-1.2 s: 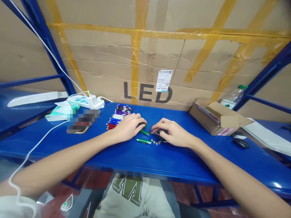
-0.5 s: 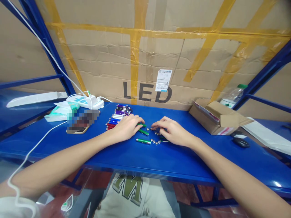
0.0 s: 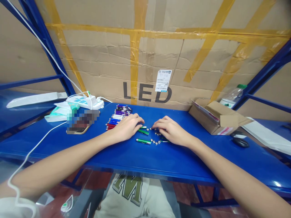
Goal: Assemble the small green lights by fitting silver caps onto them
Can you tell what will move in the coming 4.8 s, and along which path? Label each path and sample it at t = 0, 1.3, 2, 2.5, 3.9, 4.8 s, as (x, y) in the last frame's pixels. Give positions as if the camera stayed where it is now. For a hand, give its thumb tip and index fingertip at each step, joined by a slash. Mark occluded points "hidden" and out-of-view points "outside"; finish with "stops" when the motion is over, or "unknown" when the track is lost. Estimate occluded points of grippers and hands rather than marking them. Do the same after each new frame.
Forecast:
left hand: (142, 124)/(144, 124) (144, 124)/(143, 126) (144, 124)/(143, 126) (144, 124)/(143, 125) (144, 125)/(144, 126) (147, 129)/(146, 130)
right hand: (158, 128)/(151, 129) (155, 128)/(154, 130) (156, 129)/(157, 130) (159, 131)/(158, 130) (157, 130)/(158, 130) (159, 124)/(156, 126)

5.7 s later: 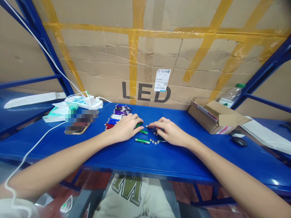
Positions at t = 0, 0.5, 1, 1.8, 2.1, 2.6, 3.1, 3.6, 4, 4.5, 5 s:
green light tube: (142, 141) (142, 141) (142, 141) (141, 121) stops
left hand: (144, 127)/(143, 123) (146, 129)/(144, 128) (150, 136)/(146, 136) (146, 121)/(144, 120) (146, 122)/(144, 120) (146, 121)/(143, 120) (146, 122)/(144, 121) stops
right hand: (157, 129)/(147, 127) (158, 126)/(150, 126) (160, 120)/(158, 123) (151, 140)/(149, 135) (152, 140)/(148, 137) (152, 143)/(150, 139) (151, 140)/(150, 139) (150, 140)/(152, 139) (150, 139)/(152, 138) (154, 141)/(154, 139) (153, 139)/(155, 138)

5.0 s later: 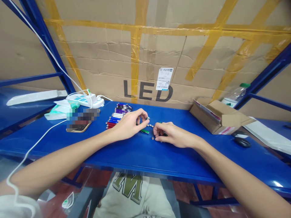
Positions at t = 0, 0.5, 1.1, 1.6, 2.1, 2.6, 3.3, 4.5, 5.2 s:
green light tube: (143, 120) (143, 119) (143, 120) (144, 120) (144, 120) (143, 120) (146, 128) (147, 132) (147, 132)
left hand: (149, 121)/(147, 120) (149, 121)/(147, 120) (149, 121)/(147, 120) (149, 122)/(147, 120) (149, 122)/(147, 120) (149, 121)/(147, 120) (152, 134)/(151, 130) (154, 138)/(153, 134) (155, 140)/(153, 135)
right hand: (155, 138)/(157, 137) (154, 135)/(155, 136) (162, 142)/(160, 139) (160, 140)/(158, 139) (159, 136)/(158, 139) (158, 138)/(158, 138) (161, 140)/(157, 137) (156, 132)/(157, 128) (157, 133)/(157, 128)

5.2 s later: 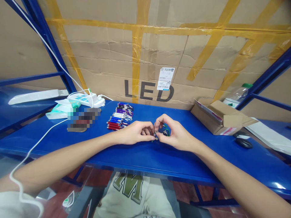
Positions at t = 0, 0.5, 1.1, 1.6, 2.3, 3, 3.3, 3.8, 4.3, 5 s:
green light tube: (148, 133) (148, 133) (149, 133) (149, 130) (146, 124) (147, 130) (147, 130) (148, 128) (145, 120) (144, 119)
left hand: (156, 140)/(154, 135) (155, 139)/(153, 135) (155, 140)/(153, 135) (154, 135)/(156, 132) (153, 127)/(151, 124) (154, 135)/(153, 132) (154, 135)/(153, 132) (154, 134)/(154, 130) (151, 123)/(150, 120) (150, 123)/(149, 120)
right hand: (157, 134)/(158, 128) (157, 134)/(157, 129) (156, 134)/(157, 129) (162, 126)/(161, 124) (159, 139)/(157, 136) (158, 131)/(158, 127) (157, 132)/(158, 127) (157, 131)/(158, 126) (156, 138)/(156, 134) (157, 135)/(156, 132)

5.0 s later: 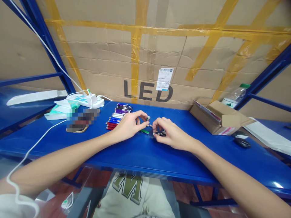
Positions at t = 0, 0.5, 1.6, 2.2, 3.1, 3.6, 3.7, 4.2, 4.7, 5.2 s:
green light tube: (143, 119) (147, 127) (145, 119) (144, 119) (146, 124) (146, 124) (146, 124) (146, 124) (146, 125) (148, 126)
left hand: (149, 123)/(148, 120) (152, 131)/(153, 129) (150, 123)/(150, 119) (149, 122)/(150, 118) (151, 125)/(153, 123) (151, 126)/(152, 123) (151, 126)/(153, 123) (152, 126)/(152, 125) stops
right hand: (156, 135)/(155, 132) (158, 128)/(158, 124) (160, 127)/(160, 128) (159, 138)/(155, 137) (157, 123)/(156, 123) (158, 123)/(156, 123) (158, 123)/(157, 124) (157, 125)/(156, 120) (155, 125)/(155, 121) (153, 125)/(158, 123)

